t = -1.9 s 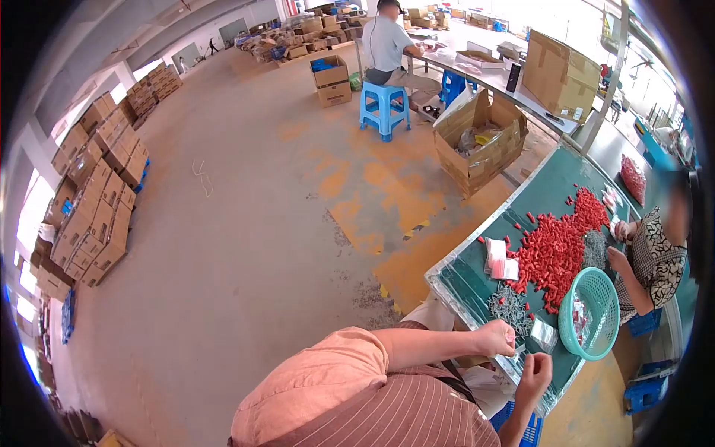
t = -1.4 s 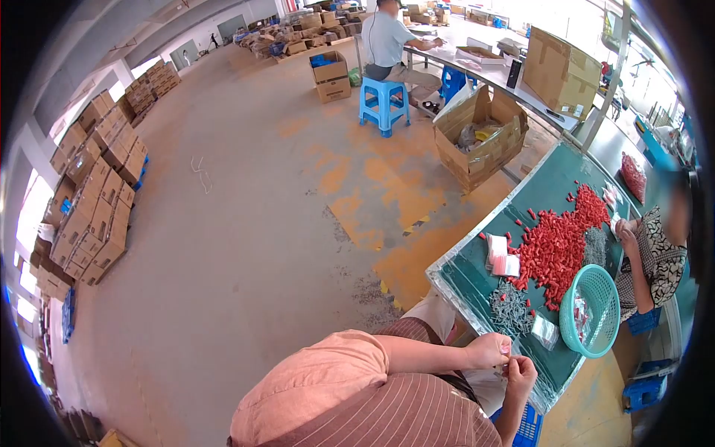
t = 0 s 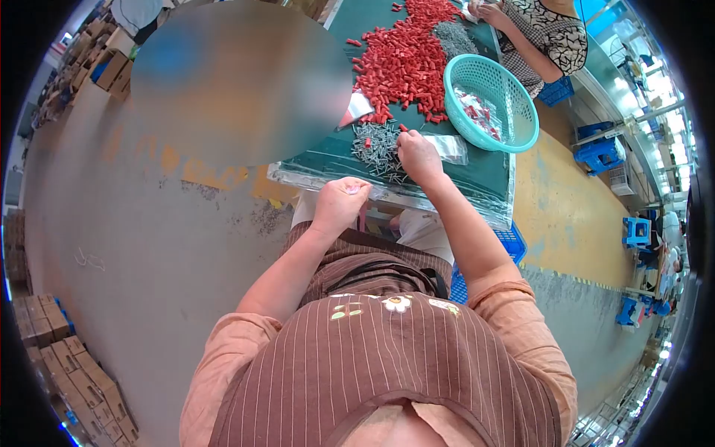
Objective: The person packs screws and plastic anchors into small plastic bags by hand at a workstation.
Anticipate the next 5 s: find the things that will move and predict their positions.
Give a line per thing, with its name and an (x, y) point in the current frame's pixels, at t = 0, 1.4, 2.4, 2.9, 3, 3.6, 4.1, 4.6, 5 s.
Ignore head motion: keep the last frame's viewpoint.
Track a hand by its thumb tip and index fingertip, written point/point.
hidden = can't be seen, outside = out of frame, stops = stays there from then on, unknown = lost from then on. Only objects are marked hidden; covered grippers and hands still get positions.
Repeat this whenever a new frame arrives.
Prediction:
bunch of small clear zip bags: (352, 189) hidden (381, 161) (351, 159) (347, 160) (346, 157) (362, 160) (365, 161) (373, 178)
small clear zip bag: (378, 192) hidden (402, 177) (379, 171) (375, 170) (371, 166) (387, 174) (387, 178) (399, 188)
left hand: (368, 189)/(367, 188) (367, 178)/(361, 182) (392, 171)/(390, 173) (368, 165)/(366, 166) (365, 165)/(364, 166) (361, 161)/(360, 164) (380, 165)/(378, 168) (390, 165)/(388, 168) (395, 182)/(395, 184)
right hand: (405, 145)/(404, 145) (414, 142)/(411, 148) (421, 159)/(416, 152) (409, 128)/(410, 125) (408, 123)/(408, 122) (393, 121)/(390, 115) (395, 168)/(388, 159) (398, 177)/(396, 173) (404, 177)/(400, 174)

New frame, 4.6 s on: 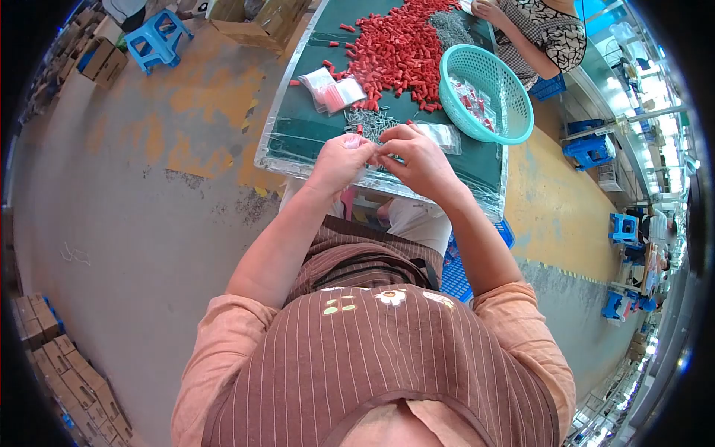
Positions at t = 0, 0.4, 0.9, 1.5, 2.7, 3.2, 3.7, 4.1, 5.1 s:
bunch of small clear zip bags: (352, 142) (360, 160) (359, 153) (369, 158) (378, 183) (387, 174) (380, 168) (395, 172) (378, 180)
small clear zip bag: (375, 160) (389, 171) (394, 165) (402, 165) hidden hidden hidden hidden hidden
small clear zip bag: hidden hidden hidden hidden hidden (404, 182) (407, 178) (418, 175) (401, 176)
left hand: (378, 147)/(377, 149) (384, 164)/(384, 166) (382, 158)/(382, 158) (393, 162)/(394, 164) (392, 174)/(400, 157) (407, 176)/(408, 163) (402, 168)/(402, 163) (413, 178)/(410, 174) (401, 187)/(393, 187)
right hand: (388, 158)/(385, 155) (393, 159)/(390, 155) (405, 162)/(408, 151) (414, 165)/(417, 154) (507, 216)/(508, 208) (409, 176)/(409, 173) (418, 177)/(418, 167) (422, 183)/(423, 159) (403, 186)/(403, 185)

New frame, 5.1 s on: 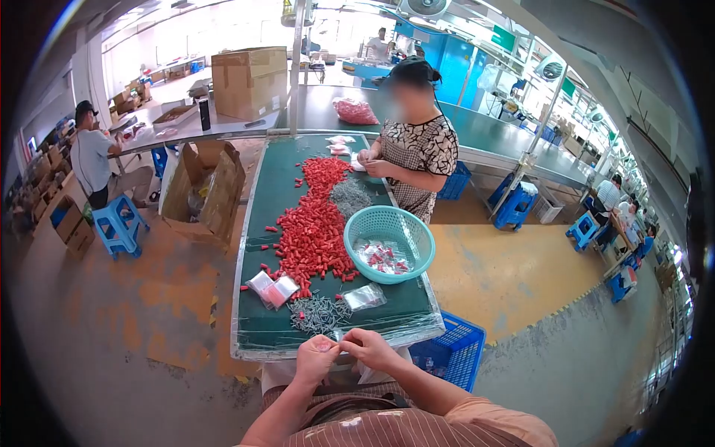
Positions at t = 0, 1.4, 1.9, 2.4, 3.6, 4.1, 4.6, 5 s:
bunch of small clear zip bags: (323, 346) (296, 344) (293, 340) (299, 330) (290, 337) (278, 339) stops
small clear zip bag: (338, 339) (313, 342) (314, 343) (320, 336) (311, 344) (297, 342) stops
left hand: (341, 346)/(336, 348) (303, 344)/(300, 344) (303, 341)/(303, 341) (307, 332)/(304, 333) (298, 338)/(296, 339) (286, 339)/(283, 341) stops
right hand: (343, 345)/(344, 344) (324, 316)/(324, 309) (325, 303)/(326, 299) (325, 305)/(324, 303) (339, 295)/(339, 292) (308, 309)/(302, 305) (309, 290)/(311, 286) (309, 288)/(311, 285)

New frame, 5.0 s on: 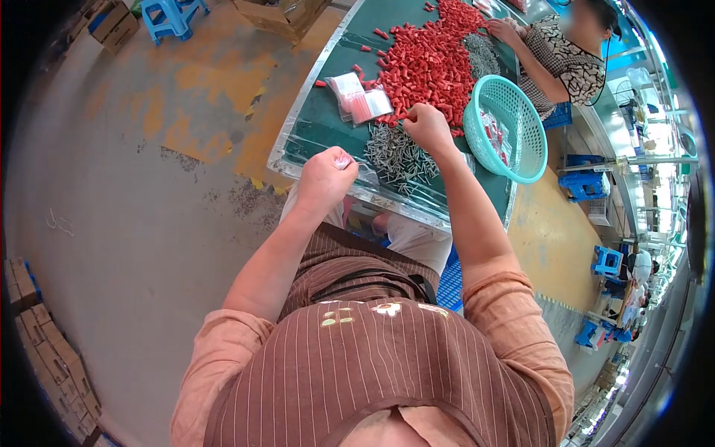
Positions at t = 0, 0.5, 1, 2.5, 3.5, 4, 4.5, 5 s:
bunch of small clear zip bags: (342, 162) (367, 160) hidden (395, 191) (410, 222) (416, 223) (413, 238) (422, 226)
small clear zip bag: (366, 174) (386, 178) hidden (428, 202) hidden hidden hidden hidden
left hand: (353, 165)/(348, 166) (380, 166)/(369, 167) (395, 169)/(377, 173) (423, 198)/(424, 196) (429, 214)/(434, 197) (431, 212)/(436, 203) (429, 213)/(436, 207) (434, 215)/(433, 214)
right hand: (407, 121)/(410, 118) (394, 173)/(394, 167) (405, 184)/(400, 175) (436, 202)/(441, 190) (503, 257)/(504, 247) (441, 212)/(436, 202) (436, 215)/(432, 213) (440, 221)/(441, 219)

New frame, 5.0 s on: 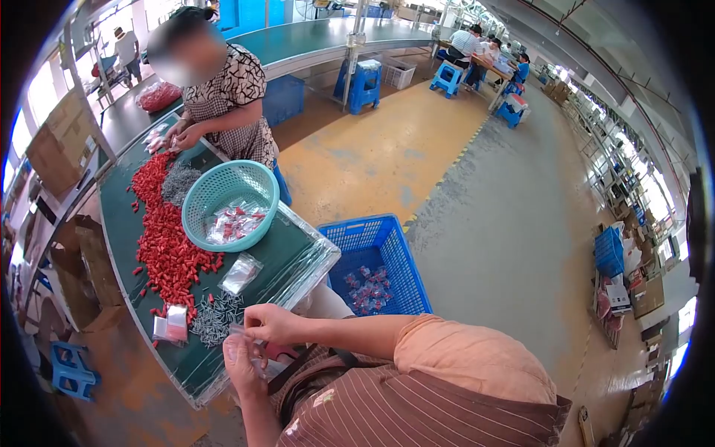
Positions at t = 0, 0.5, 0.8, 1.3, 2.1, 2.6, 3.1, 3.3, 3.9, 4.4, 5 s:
bunch of small clear zip bags: (246, 350) (233, 353) (234, 355) (233, 359) (227, 356) (232, 354) (230, 356) (231, 357) (235, 357) (239, 358) (243, 359)
small clear zip bag: (238, 331) (248, 334) (239, 329) (243, 330) (243, 336) (238, 339) (236, 336) (231, 337) (230, 343) (231, 341) (246, 343)
left hand: (240, 338)/(242, 336) (240, 338)/(242, 336) (236, 339)/(237, 342) (237, 346)/(231, 334) (242, 341)/(240, 346) (246, 341)/(242, 347) (239, 344)/(238, 346) (237, 343)/(237, 346) (240, 345)/(241, 346) (240, 350)/(240, 352) (245, 352)/(246, 354)
right hand: (248, 333)/(251, 328) (245, 327)/(249, 328) (245, 324)/(247, 323) (251, 323)/(242, 313) (246, 323)/(238, 313) (243, 341)/(245, 338) (246, 336)/(247, 335) (246, 338)/(246, 336) (238, 340)/(243, 340) (246, 341)/(250, 338) (254, 348)/(257, 346)

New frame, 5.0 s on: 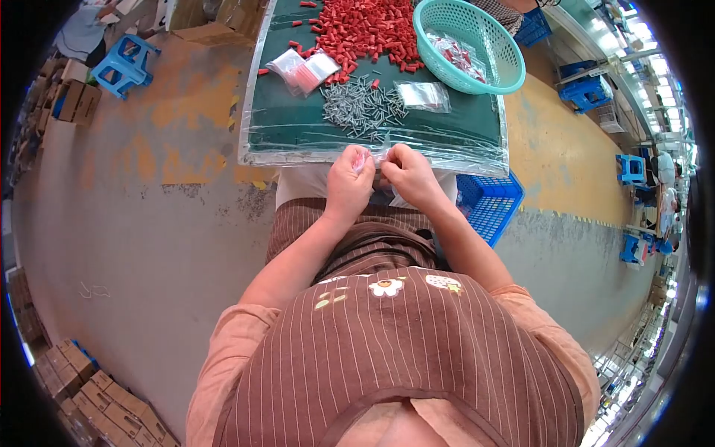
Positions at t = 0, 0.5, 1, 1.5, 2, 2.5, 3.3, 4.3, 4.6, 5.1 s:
bunch of small clear zip bags: (359, 162) (339, 156) (330, 153) (327, 153) (342, 135) (343, 132) (308, 139) (303, 138) (318, 136) (346, 133)
small clear zip bag: (380, 153) (366, 153) (358, 152) (357, 152) (358, 132) (373, 135) hidden (332, 134) (346, 137) (372, 143)
left hand: (369, 158)/(367, 161) (356, 153)/(355, 153) (347, 151)/(344, 154) (346, 150)/(342, 154) (359, 137)/(354, 141) (360, 135)/(357, 138) (320, 137)/(319, 143) (318, 137)/(318, 142) (347, 126)/(344, 133) (365, 136)/(365, 144)
right hand: (384, 165)/(384, 165) (388, 125)/(384, 119) (387, 119)/(388, 116) (382, 119)/(383, 118) (364, 135)/(364, 127) (390, 133)/(385, 121) (379, 89)/(377, 86) (346, 81)/(346, 76) (358, 135)/(356, 126) (387, 138)/(381, 134)

